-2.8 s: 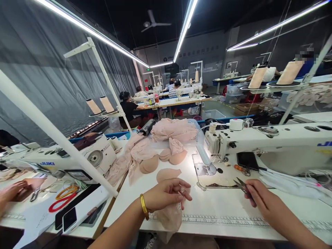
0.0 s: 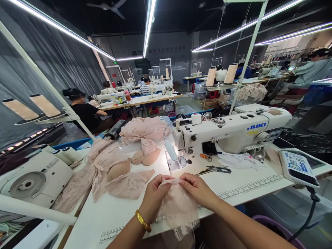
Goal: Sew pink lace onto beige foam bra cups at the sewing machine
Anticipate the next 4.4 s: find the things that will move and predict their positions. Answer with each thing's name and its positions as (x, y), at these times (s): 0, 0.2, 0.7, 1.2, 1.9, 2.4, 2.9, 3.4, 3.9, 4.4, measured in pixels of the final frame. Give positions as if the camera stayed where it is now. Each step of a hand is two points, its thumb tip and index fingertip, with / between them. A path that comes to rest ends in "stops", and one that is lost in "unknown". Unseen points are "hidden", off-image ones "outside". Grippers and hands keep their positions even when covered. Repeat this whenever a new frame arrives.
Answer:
pink lace piece: (179, 204) (176, 202) (174, 195) (176, 195) (192, 211) (161, 171) (167, 166) (166, 164) (164, 163) (165, 157)
small oval beige foam pad: hidden hidden (126, 167) (158, 184) (169, 218) (162, 175) hidden hidden hidden hidden
left hand: (173, 181)/(167, 188) (173, 181)/(165, 187) (123, 171)/(125, 171) (158, 176)/(158, 181) (176, 202)/(174, 191) (164, 186)/(165, 187) (171, 175)/(171, 180) (173, 174)/(175, 176) (176, 173)/(179, 173) (177, 167)/(179, 168)
right hand: (178, 180)/(182, 187) (180, 174)/(182, 183) (179, 172)/(182, 180) (182, 166)/(179, 174) (177, 191)/(172, 192) (176, 176)/(174, 180) (186, 170)/(180, 174) (188, 171)/(183, 175) (188, 171)/(183, 174) (189, 168)/(186, 171)

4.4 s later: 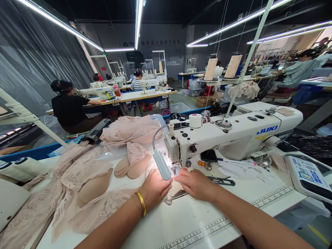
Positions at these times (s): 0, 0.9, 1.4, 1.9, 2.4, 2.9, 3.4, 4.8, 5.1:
pink lace piece: (156, 168) (157, 161) (156, 203) (153, 230) (163, 230) (167, 229) (170, 227) (183, 235) (179, 204)
small oval beige foam pad: hidden hidden (158, 208) (158, 234) (172, 235) (173, 233) (174, 228) hidden hidden
left hand: (170, 183)/(173, 182) (169, 176)/(172, 174) (150, 217)/(156, 202) unknown
right hand: (185, 181)/(181, 185) (186, 178)/(185, 184) (167, 209)/(170, 194) (174, 245)/(170, 221) (182, 242)/(179, 205) (183, 241)/(178, 214) (185, 230)/(181, 201) (185, 204)/(175, 199) (183, 184)/(180, 188)

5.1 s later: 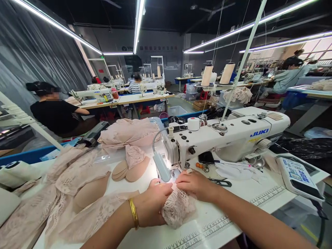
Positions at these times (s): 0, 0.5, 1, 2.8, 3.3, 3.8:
pink lace piece: (178, 207) (177, 200) (176, 199) (177, 204) (180, 194) (179, 187)
left hand: (173, 217)/(177, 207) (172, 211)/(178, 202) (172, 209)/(179, 198) unknown
right hand: (182, 186)/(179, 191) (185, 181)/(180, 184) (182, 186)/(174, 182) (187, 198)/(185, 203) (186, 183)/(182, 182) (186, 177)/(191, 184)

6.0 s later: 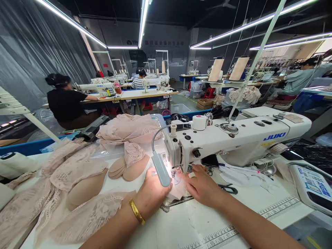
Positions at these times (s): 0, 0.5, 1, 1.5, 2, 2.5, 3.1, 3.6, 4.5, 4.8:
pink lace piece: (176, 186) (176, 186) (175, 184) (175, 184) (159, 164) hidden hidden hidden hidden hidden
pink lace piece: (88, 217) (88, 217) (88, 217) (88, 217) (76, 232) outside (45, 236) outside outside outside
pointed beige foam bra cup: (128, 197) (128, 197) (128, 197) (128, 197) (128, 197) (128, 197) (128, 197) (128, 197) (122, 198) (137, 210)
right hand: (187, 181)/(179, 178) (187, 177)/(186, 182) (190, 186)/(183, 188) (188, 188)/(181, 192) (185, 184)/(179, 187) (183, 191)/(176, 191) (175, 222)/(166, 214) (152, 227)/(153, 221) (165, 203)/(167, 206) (176, 200)/(170, 207)

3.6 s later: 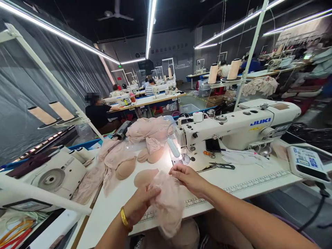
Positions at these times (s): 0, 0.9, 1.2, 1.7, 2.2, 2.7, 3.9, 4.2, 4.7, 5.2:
pink lace piece: (167, 201) (170, 188) (172, 190) (179, 207) (159, 163) (163, 164) (163, 156) (163, 155) (163, 152) (162, 159)
pointed beige foam bra cup: (145, 178) (148, 176) (160, 181) (175, 198) hidden hidden hidden hidden hidden hidden
left hand: (162, 187)/(166, 184) (142, 183)/(145, 174) (156, 175)/(155, 180) (176, 202)/(179, 173) (160, 179)/(161, 182) (175, 169)/(175, 175) (179, 163)/(183, 162) (181, 162)/(183, 163) (180, 160)/(183, 161) (176, 176)/(182, 173)
right hand: (170, 172)/(171, 175) (177, 167)/(179, 173) (183, 163)/(181, 172) (177, 193)/(172, 192) (177, 173)/(172, 176) (188, 167)/(183, 170) (192, 164)/(186, 165) (193, 166)/(188, 167) (194, 164)/(191, 166) (179, 166)/(180, 161)

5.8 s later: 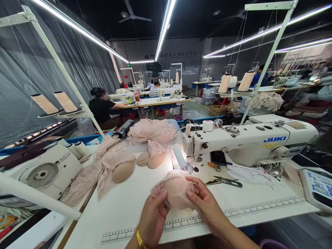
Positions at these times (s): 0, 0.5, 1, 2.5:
left hand: (169, 190)/(171, 182) (163, 175)/(168, 177) (177, 184)/(176, 176) unknown
right hand: (189, 190)/(186, 179) (190, 191)/(190, 178) (195, 183)/(189, 171) (188, 196)/(188, 178)

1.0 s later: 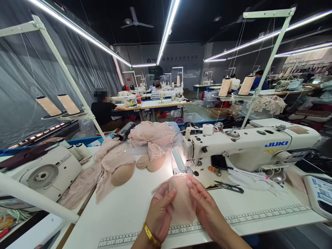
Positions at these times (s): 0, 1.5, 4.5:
pink lace piece: (178, 197) (177, 196) (191, 191)
right hand: (194, 188)/(188, 175) (187, 202)/(188, 182) (201, 178)/(197, 180)

